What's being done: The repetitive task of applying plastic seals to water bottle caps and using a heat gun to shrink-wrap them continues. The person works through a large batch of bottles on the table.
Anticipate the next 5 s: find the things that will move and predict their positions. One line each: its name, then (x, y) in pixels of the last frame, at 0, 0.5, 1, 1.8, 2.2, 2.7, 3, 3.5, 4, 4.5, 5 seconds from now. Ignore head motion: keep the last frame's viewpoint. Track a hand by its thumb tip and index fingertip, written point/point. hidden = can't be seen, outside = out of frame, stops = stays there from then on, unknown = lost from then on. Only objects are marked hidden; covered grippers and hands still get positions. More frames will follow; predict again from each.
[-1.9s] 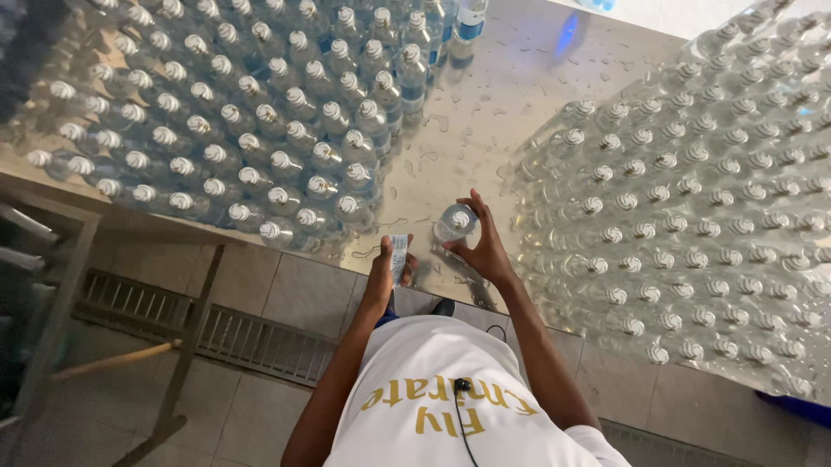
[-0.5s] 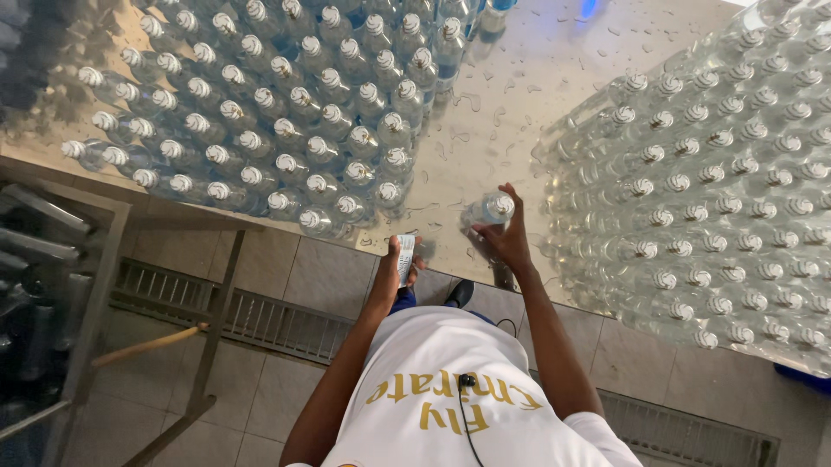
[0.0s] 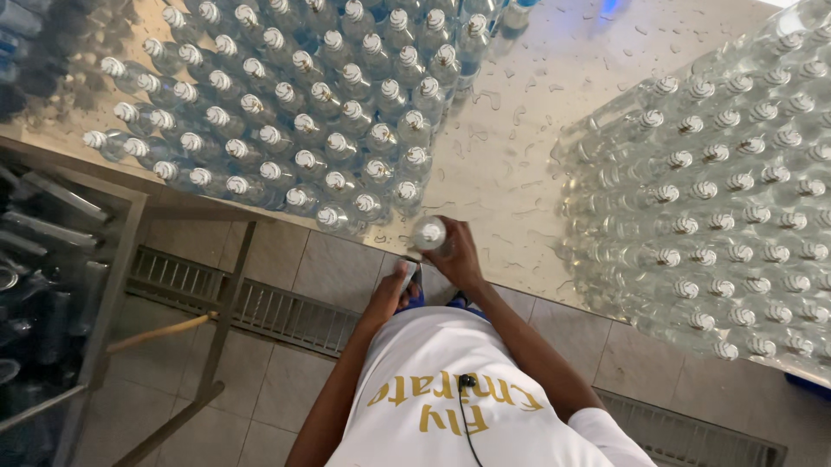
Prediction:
stack of plastic label sleeves: (408, 275) (404, 265) (405, 267) (480, 264) (491, 267) (510, 278) (516, 274) (492, 258) (514, 237) (516, 224) (489, 235)
clear water bottle with white cap: (427, 236) (403, 229) stops
clear water bottle with white cap: hidden hidden (647, 257) (572, 235) (547, 227) (547, 227) (547, 227) (547, 227) (547, 227) (553, 228) (541, 226)
left hand: (401, 260)/(421, 289) (401, 250)/(416, 251) (402, 252)/(412, 244) (475, 234)/(506, 254) (489, 233)/(520, 262) (518, 248)/(535, 280) (518, 246)/(532, 278) (485, 224)/(519, 247) (500, 213)/(538, 218) (513, 207)/(532, 219) (482, 208)/(510, 215)
right hand: (418, 255)/(437, 220) (408, 247)/(429, 217) (592, 251)/(643, 273) (543, 230)/(577, 239) (533, 255)/(543, 247) (527, 266)/(537, 252) (542, 259)/(542, 250) (564, 231)/(564, 225) (581, 222)/(581, 218) (557, 245)/(585, 193) (537, 243)/(563, 196)

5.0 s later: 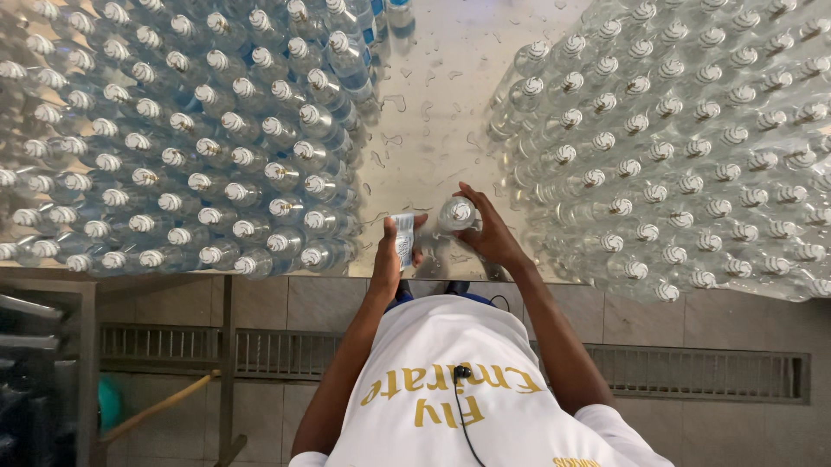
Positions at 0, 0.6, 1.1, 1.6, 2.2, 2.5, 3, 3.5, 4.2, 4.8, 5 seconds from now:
stack of plastic label sleeves: (403, 240) (387, 255) (385, 256) (368, 266) (379, 261) (397, 262) (400, 268) (424, 265) (435, 272) (427, 272) (424, 266)
clear water bottle with white cap: (454, 217) (454, 216) (453, 216) (384, 181) (350, 164) stops
clear water bottle with white cap: (541, 165) (541, 165) (541, 165) (541, 165) (541, 165) (541, 165) (512, 167) (463, 209) stops
blue and white label sleeve: (451, 222) (448, 220) (447, 221) (386, 187) hidden hidden hidden hidden hidden hidden hidden
left hand: (384, 217)/(421, 214) (368, 237)/(405, 234) (363, 234)/(403, 232) (346, 246)/(385, 242) (360, 239)/(399, 241) (380, 239)/(418, 244) (384, 244)/(421, 249) (407, 235)/(451, 257) (428, 242)/(462, 272) (420, 243)/(450, 273) (410, 232)/(442, 268)
right hand: (452, 235)/(462, 184) (447, 234)/(454, 195) (444, 233)/(452, 197) (383, 199)/(386, 167) (492, 199)/(540, 190) (500, 182)/(551, 180) (486, 170)/(534, 171) (466, 247)/(469, 229) (452, 255)/(455, 239) (442, 254)/(445, 245) (446, 247)/(449, 230)

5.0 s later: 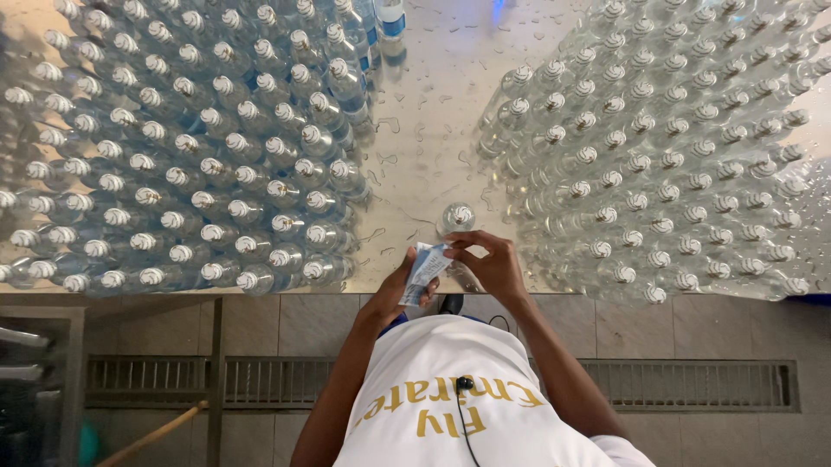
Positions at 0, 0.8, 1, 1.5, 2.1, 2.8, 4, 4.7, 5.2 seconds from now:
stack of plastic label sleeves: (423, 274) (429, 235) (424, 235) (432, 234) (404, 252) (389, 267) (358, 295) (388, 281) (428, 281)
clear water bottle with white cap: (456, 221) (456, 221) (456, 221) (456, 221) (455, 220) (454, 223) (355, 221) stops
clear water bottle with white cap: (504, 126) (504, 126) (504, 126) (504, 126) (504, 126) (504, 126) (504, 126) (470, 171) (442, 214)
blue and white label sleeve: (435, 258) (462, 206) (459, 216) (461, 213) (451, 224) (450, 227) hidden hidden hidden
left hand: (409, 241)/(441, 276) (409, 216)/(454, 238) (403, 216)/(449, 225) (424, 222)/(447, 249) (389, 236)/(415, 233) (374, 252)/(400, 247) (344, 278)/(370, 274) (365, 260)/(408, 259) (418, 249)/(455, 277)
right hand: (445, 254)/(447, 238) (487, 213)/(487, 206) (483, 216)/(479, 211) (459, 231)/(483, 180) (446, 237)/(473, 185) (442, 241)/(460, 197) (362, 244)/(378, 194) (446, 184)/(479, 177) (459, 256)/(462, 246)

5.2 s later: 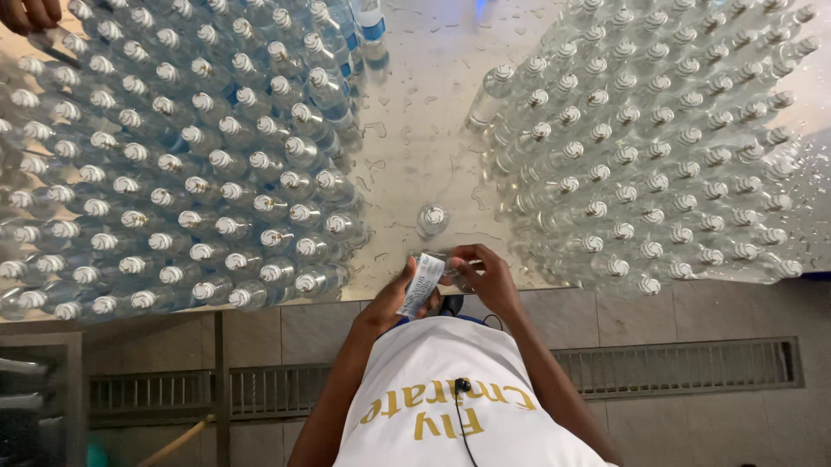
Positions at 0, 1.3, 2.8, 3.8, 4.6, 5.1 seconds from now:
stack of plastic label sleeves: (422, 285) (384, 257) (402, 245) (404, 236) (410, 236) (399, 253)
blue and white label sleeve: hidden (424, 220) (432, 211) (443, 207) (435, 217) (431, 226)
left hand: (410, 254)/(449, 280) (357, 240)/(403, 232) (376, 229)/(417, 216) (376, 221)/(418, 208) (389, 215)/(434, 233) (378, 235)/(414, 232)
right hand: (452, 258)/(454, 247) (440, 205)/(440, 200) (451, 200)/(452, 194) (466, 201)/(468, 193) (445, 232)/(458, 183) (430, 240)/(445, 188)

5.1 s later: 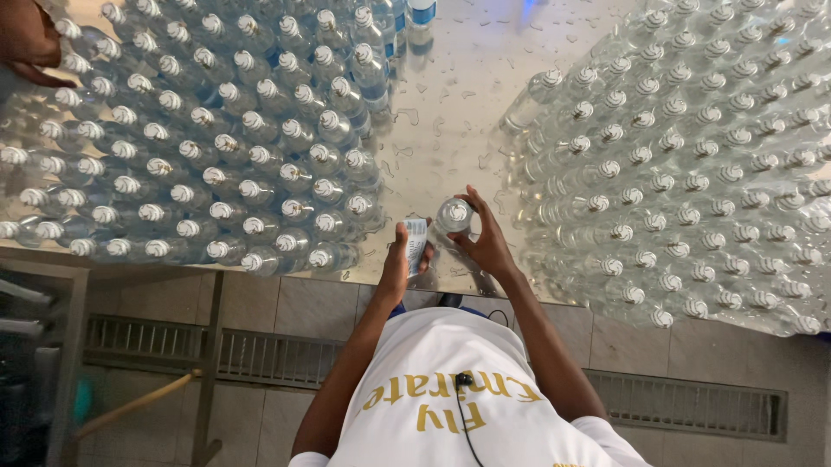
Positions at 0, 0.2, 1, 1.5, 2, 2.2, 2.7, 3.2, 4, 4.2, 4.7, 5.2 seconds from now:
stack of plastic label sleeves: (414, 244) (405, 257) (389, 269) (379, 280) (380, 279) (382, 280) (408, 260) (433, 283) (404, 255) (410, 240) (422, 238) (435, 232)
clear water bottle with white cap: (453, 218) (453, 218) (450, 218) (400, 144) (371, 135) stops
clear water bottle with white cap: (530, 101) (530, 101) (530, 101) (530, 101) (530, 101) (523, 98) (465, 196) (459, 214) stops
blue and white label sleeve: (451, 222) (449, 222) (444, 222) (400, 151) hidden hidden hidden hidden hidden hidden hidden hidden
left hand: (397, 223)/(432, 225) (386, 234)/(422, 233) (364, 248)/(404, 244) (358, 258)/(397, 255) (360, 256)/(398, 255) (360, 259)/(399, 258) (387, 232)/(432, 239) (429, 247)/(461, 285) (385, 228)/(431, 236) (388, 217)/(432, 213) (403, 216)/(443, 206) (422, 208)/(455, 206)
right hand: (447, 236)/(471, 186) (447, 235)/(466, 187) (439, 240)/(451, 199) (394, 168)/(406, 136) (489, 120)/(538, 118) (504, 96)/(542, 103) (444, 199)/(482, 193) (438, 275)/(447, 252) (466, 206)/(467, 200) (477, 199)/(478, 194) (476, 195)/(481, 190) (479, 215)/(480, 209)

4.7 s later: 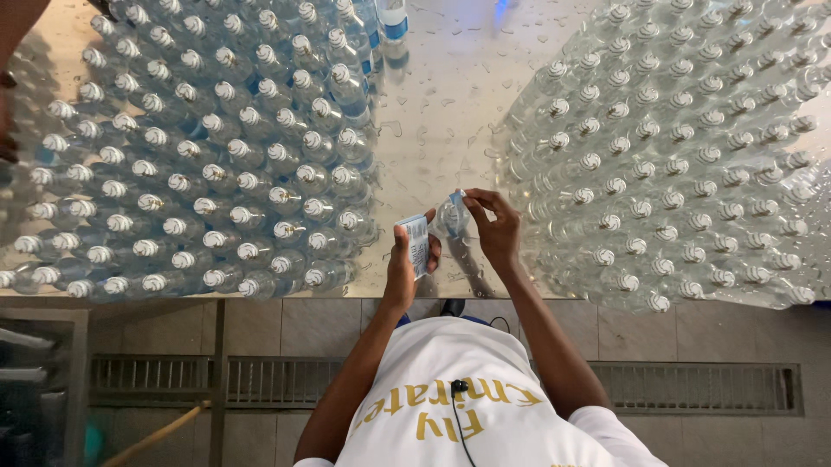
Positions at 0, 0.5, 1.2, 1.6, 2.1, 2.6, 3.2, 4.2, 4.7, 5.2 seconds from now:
stack of plastic label sleeves: (415, 245) (428, 238) (408, 244) (422, 239) (414, 239) (391, 270) (382, 283) (392, 289) (401, 284) (429, 289)
clear water bottle with white cap: (451, 219) (451, 219) (449, 219) (453, 218) (452, 219) (451, 220) (442, 215) (364, 119) stops
clear water bottle with white cap: (538, 156) (538, 156) (538, 156) (538, 156) (538, 156) (538, 156) (538, 156) (538, 156) (467, 194) (451, 225)
left hand: (393, 225)/(433, 212) (412, 216)/(445, 211) (388, 220)/(424, 220) (405, 218)/(441, 213) (399, 215)/(430, 215) (371, 249)/(402, 244) (362, 260)/(395, 257) (376, 266)/(408, 266) (381, 258)/(420, 260) (419, 257)/(456, 291)
right hand: (464, 198)/(468, 192) (469, 217)/(469, 211) (450, 240)/(445, 193) (454, 231)/(464, 181) (453, 237)/(460, 187) (444, 239)/(450, 198) (434, 236)/(448, 195) (496, 165)/(547, 169) (443, 199)/(480, 195) (446, 283)/(450, 259)

